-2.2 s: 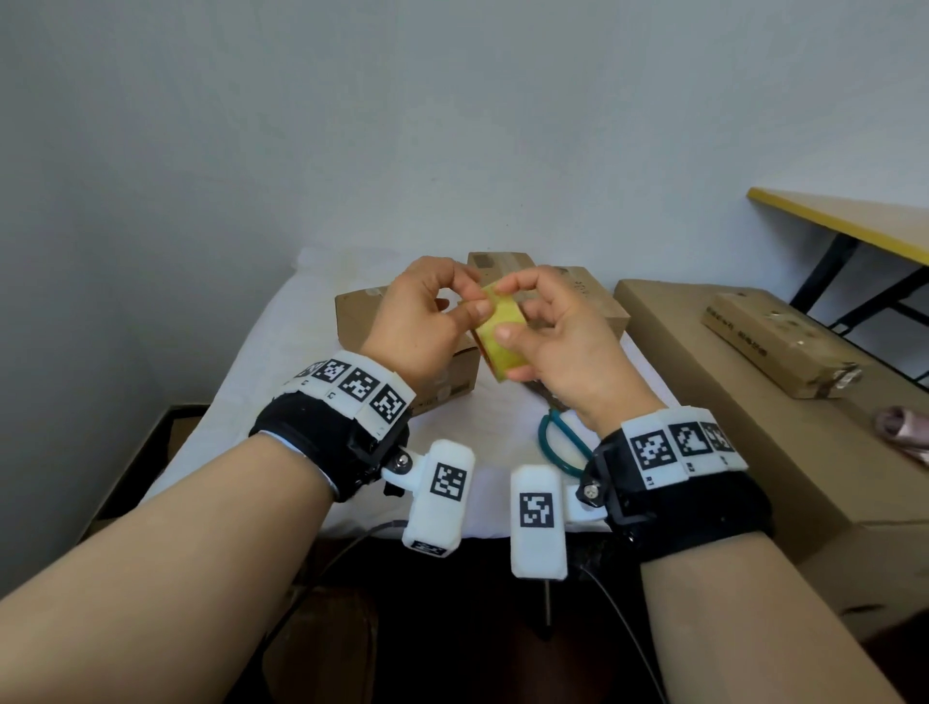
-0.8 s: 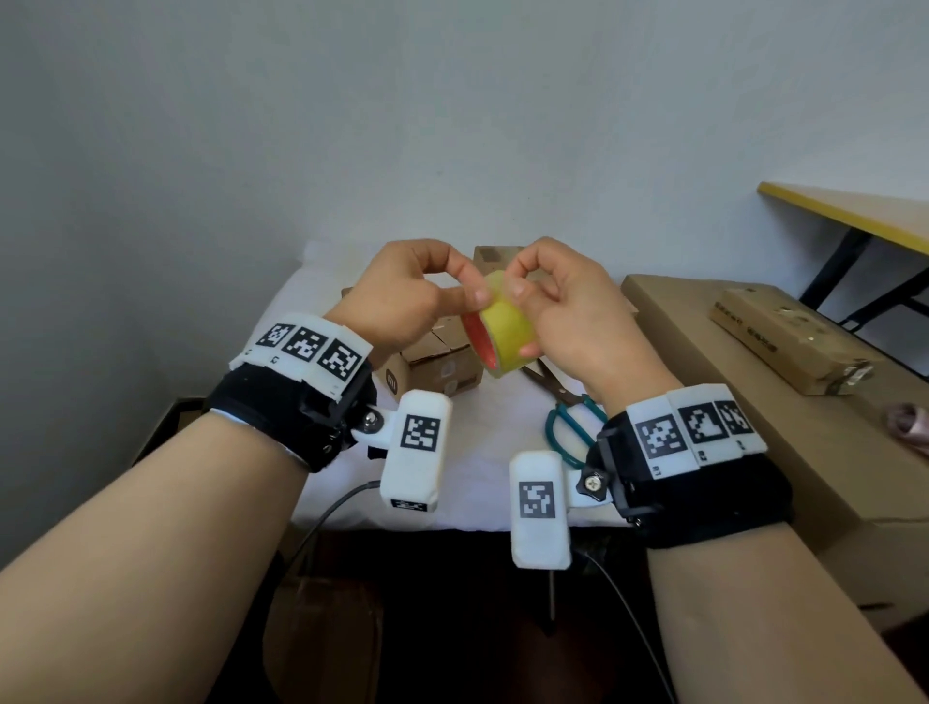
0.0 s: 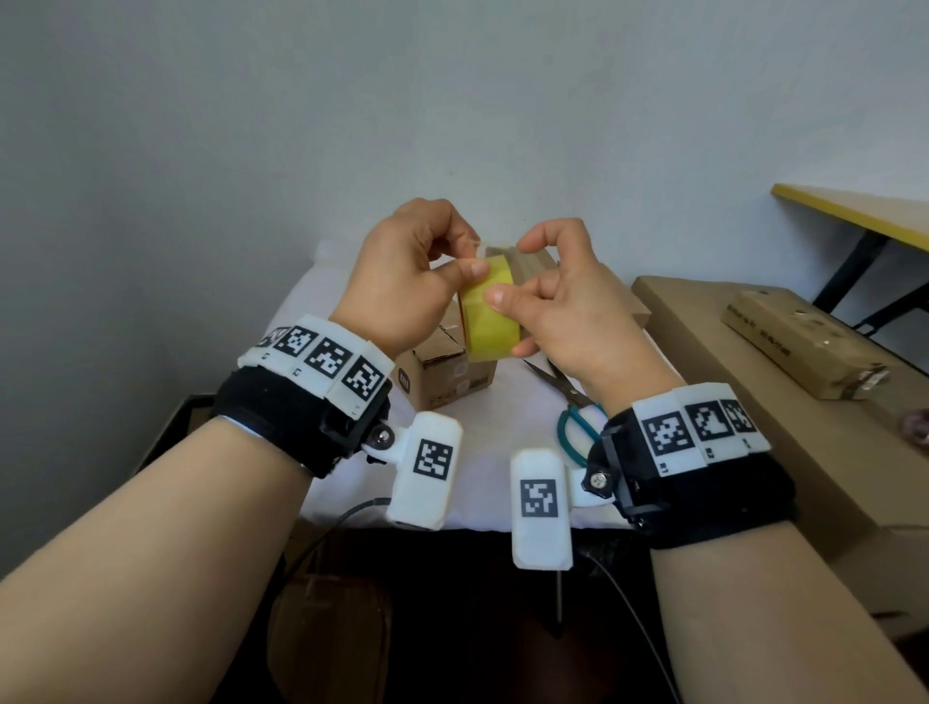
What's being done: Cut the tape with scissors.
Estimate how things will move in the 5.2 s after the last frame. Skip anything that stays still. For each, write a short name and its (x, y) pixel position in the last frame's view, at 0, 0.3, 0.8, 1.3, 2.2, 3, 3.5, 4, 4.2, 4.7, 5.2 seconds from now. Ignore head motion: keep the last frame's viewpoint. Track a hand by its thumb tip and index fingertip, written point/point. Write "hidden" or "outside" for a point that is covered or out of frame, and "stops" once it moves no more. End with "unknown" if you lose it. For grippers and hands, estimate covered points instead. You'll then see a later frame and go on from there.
yellow tape roll: (489, 311) (517, 350) (545, 399) (542, 423) (463, 343) (307, 369) (284, 360) (308, 369) (317, 375) (319, 381) (310, 381)
teal-handled scissors: (575, 405) (575, 405) (575, 405) (575, 405) (586, 336) (419, 328) (416, 346) (406, 345) (402, 354) stops
left hand: (486, 264)/(473, 253) (512, 282)/(500, 274) (555, 325)/(538, 326) (552, 357)/(546, 352) (465, 257)/(448, 252) (313, 297)/(300, 287) (278, 281)/(266, 284) (315, 304)/(306, 302) (326, 307)/(316, 307) (326, 315)/(311, 318) (325, 302)/(317, 308)
right hand: (492, 282)/(525, 245) (517, 297)/(545, 274) (603, 381)/(617, 388) (616, 441)/(629, 415) (559, 369)/(582, 358) (407, 367)/(416, 346) (390, 374)/(442, 363) (383, 395)/(433, 345) (380, 406)/(422, 351) (368, 404)/(403, 339) (367, 402)/(401, 340)

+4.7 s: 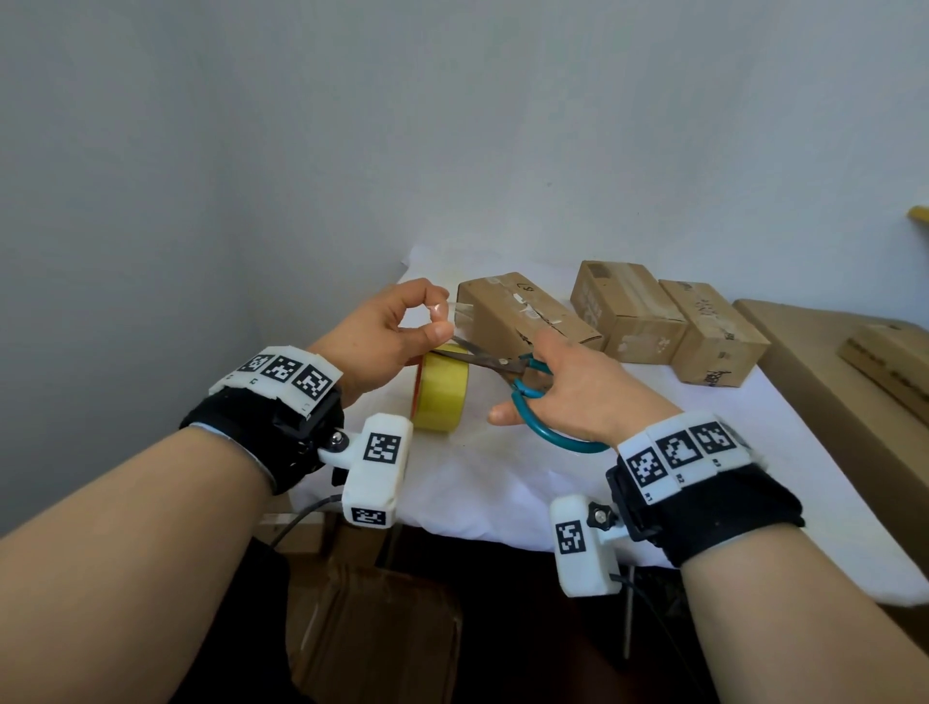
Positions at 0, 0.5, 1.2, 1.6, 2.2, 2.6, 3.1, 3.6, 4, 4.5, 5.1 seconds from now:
yellow tape roll: (440, 389) (432, 388) (427, 387) (451, 373) (438, 368) (442, 377) (432, 379) (433, 383) (459, 374) (467, 374) (516, 392)
teal-handled scissors: (521, 372) (524, 372) (517, 371) (525, 361) (526, 356) (524, 360) (523, 363) (521, 367) (531, 358) (655, 352) (668, 432)
left hand: (450, 324)/(440, 326) (452, 312)/(444, 317) (440, 307)/(434, 314) (433, 308)/(429, 314) (434, 299)/(430, 304) (449, 307)/(443, 311) (448, 299)/(441, 306) (445, 301)/(441, 309) (446, 301)/(442, 309) (456, 296)/(451, 302) (520, 335)/(501, 316)
right hand: (484, 415)/(513, 352) (488, 414)/(513, 353) (483, 417)/(537, 374) (485, 419)/(541, 345) (491, 407)/(528, 340) (489, 416)/(530, 352) (492, 410)/(548, 367) (492, 416)/(563, 371) (496, 419)/(540, 339) (629, 363)/(664, 384) (647, 404)/(692, 425)

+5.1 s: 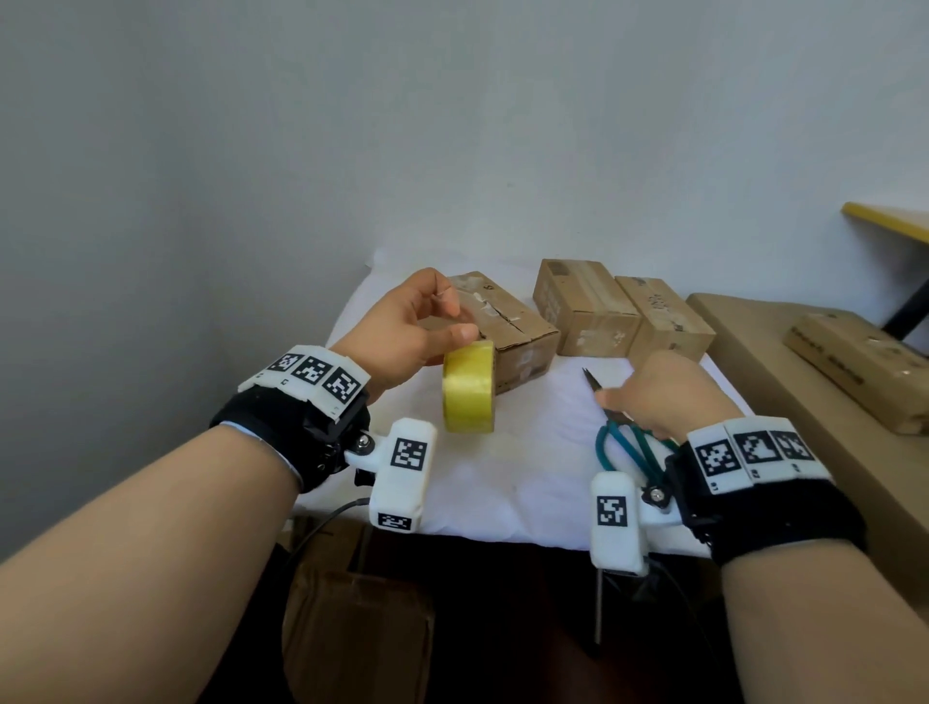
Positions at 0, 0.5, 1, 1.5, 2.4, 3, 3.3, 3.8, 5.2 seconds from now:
yellow tape roll: (469, 388) (487, 375) (500, 362) (514, 366) (509, 416) (475, 401) (459, 402) (463, 398) (452, 409)
teal-handled scissors: (615, 421) (610, 448) (610, 448) (610, 448) (624, 431) (630, 387) (604, 396) (553, 386) (542, 389)
left hand: (471, 333)/(451, 314) (482, 323)/(458, 302) (498, 309)/(465, 296) (504, 304)/(478, 299) (523, 338)/(513, 342) (484, 321)/(476, 328) (469, 318)/(460, 326) (477, 324)/(470, 331) (469, 310)/(460, 321)
right hand: (599, 395)/(640, 413) (479, 362)/(494, 366) (492, 352)/(513, 355) (503, 348)/(528, 353) (641, 458)/(650, 437) (605, 424)/(633, 416) (574, 447)/(612, 421) (518, 442)/(557, 397) (508, 445)/(543, 385)

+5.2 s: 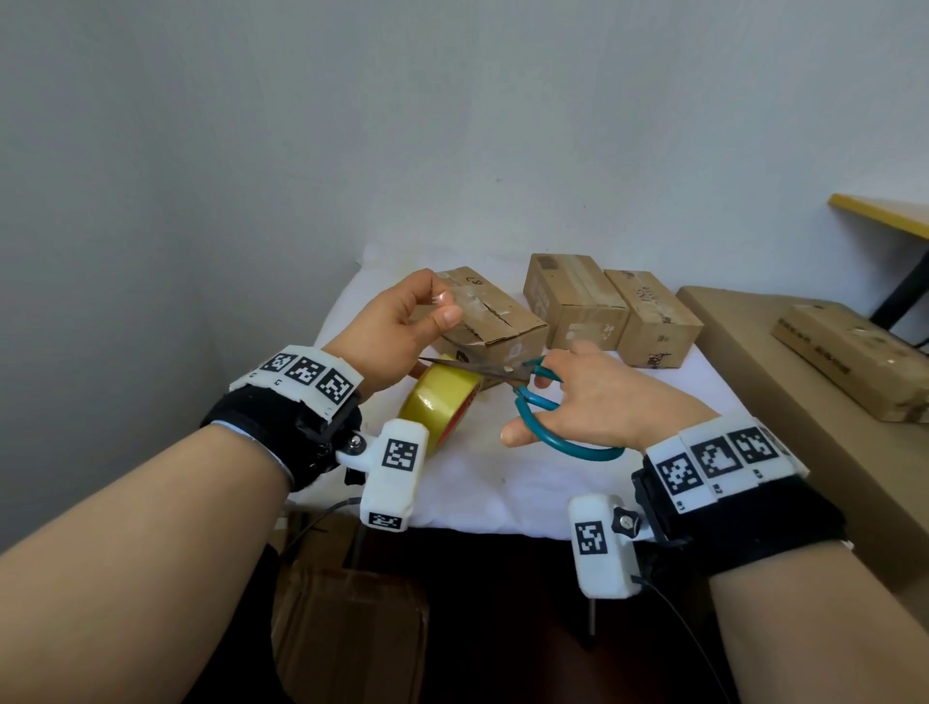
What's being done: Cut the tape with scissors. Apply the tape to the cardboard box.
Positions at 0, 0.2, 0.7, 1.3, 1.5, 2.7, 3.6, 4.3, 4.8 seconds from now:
yellow tape roll: (440, 402) (441, 399) (455, 398) (504, 398) (524, 391) (565, 398) (564, 394) (653, 369) (675, 387)
teal-handled scissors: (527, 380) (559, 378) (617, 412) (617, 437) stops
strip of clear tape: hidden (466, 313) (475, 313) (523, 313) (526, 312) (566, 315) (571, 314) (495, 305) (499, 322)
left hand: (455, 304)/(447, 314) (455, 300)/(445, 313) (469, 296)/(459, 309) (509, 296)/(504, 303) (511, 294)/(502, 304) (556, 313)/(552, 319) (561, 309)/(558, 317) (478, 279)/(479, 293) (460, 263)/(486, 317)
right hand: (495, 437)/(531, 378) (524, 414)/(575, 404) (623, 431)/(651, 428) (498, 383)/(506, 351) (515, 376)/(518, 348) (560, 358)/(560, 360) (559, 346)/(558, 357) (690, 361)/(674, 341) (542, 314)/(536, 335)

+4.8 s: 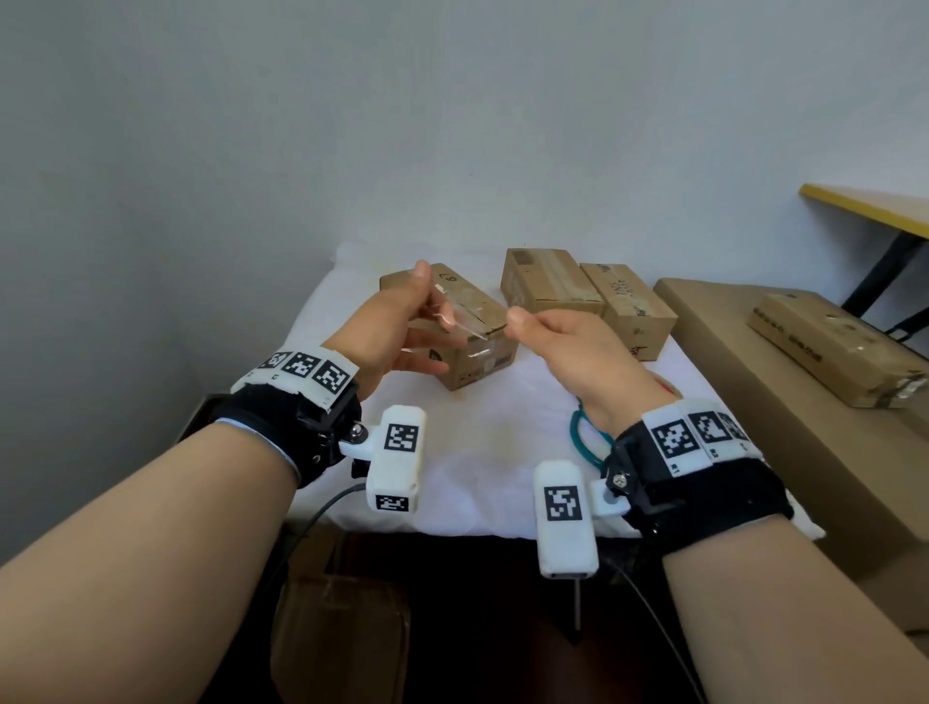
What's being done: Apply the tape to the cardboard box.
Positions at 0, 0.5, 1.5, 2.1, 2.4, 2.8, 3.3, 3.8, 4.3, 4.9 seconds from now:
cardboard box with Mi logo: (457, 328) (457, 328) (440, 314) (427, 344) (400, 354) (405, 355) (396, 350) (407, 350) stops
strip of clear tape: (467, 319) (448, 321) (487, 290) (493, 283) (473, 278) (485, 298) (507, 279) (509, 289) (517, 289) (496, 329)
left hand: (425, 260)/(454, 315) (399, 255)/(428, 311) (420, 292)/(381, 259) (390, 314)/(350, 327) (366, 323)/(343, 293) (450, 348)/(446, 344) (465, 356)/(457, 334) (471, 353)/(476, 349) (471, 358)/(476, 352) (461, 345)/(471, 355)
right hand: (510, 310)/(506, 331) (473, 339)/(474, 344) (495, 314)/(495, 313) (496, 313)/(498, 311) (478, 301)/(478, 304) (495, 323)/(493, 325) (505, 303)/(506, 302) (499, 320)/(504, 302) (517, 314)/(520, 303) (501, 334)/(500, 357)

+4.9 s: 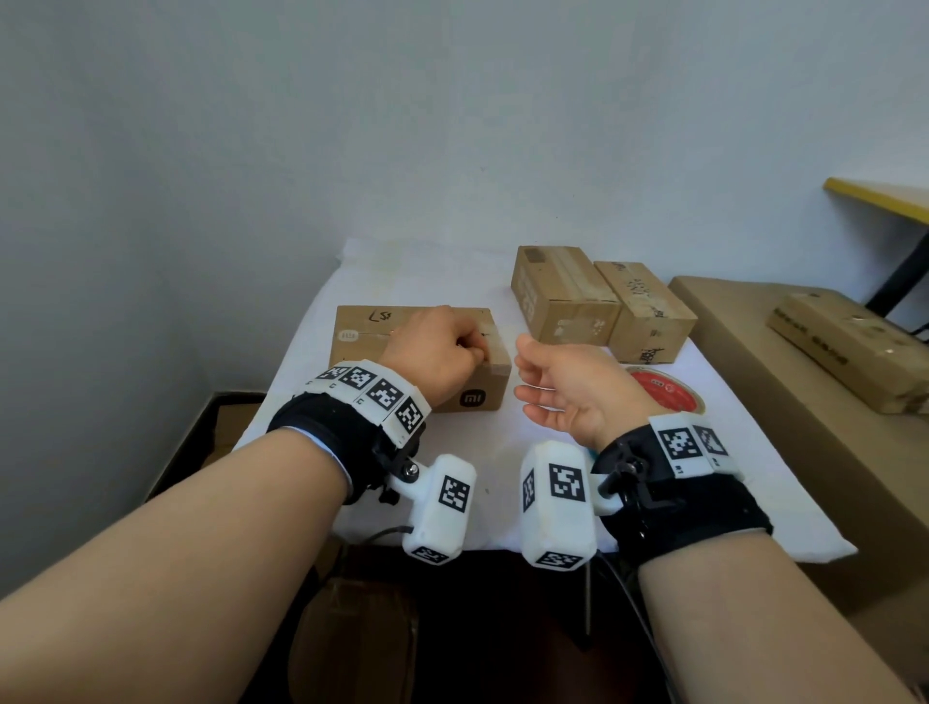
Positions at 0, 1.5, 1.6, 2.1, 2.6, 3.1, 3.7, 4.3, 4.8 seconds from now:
strip of clear tape: (509, 331) (488, 349) (487, 349) (486, 354) (486, 354) (486, 355) (487, 360) (487, 362) (490, 372)
left hand: (472, 348)/(483, 359) (459, 353)/(499, 301) (458, 356)/(502, 307) (464, 356)/(497, 312) (457, 357)/(497, 316) (453, 355)/(487, 332) (455, 351)/(495, 345) (465, 348)/(507, 354) (466, 358)/(505, 354)
right hand: (514, 337)/(513, 361) (501, 337)/(499, 361) (501, 339)/(498, 363) (499, 350)/(496, 367) (503, 354)/(502, 371) (505, 360)/(503, 373) (508, 362)/(503, 374) (508, 355)/(503, 376) (525, 344)/(504, 383)

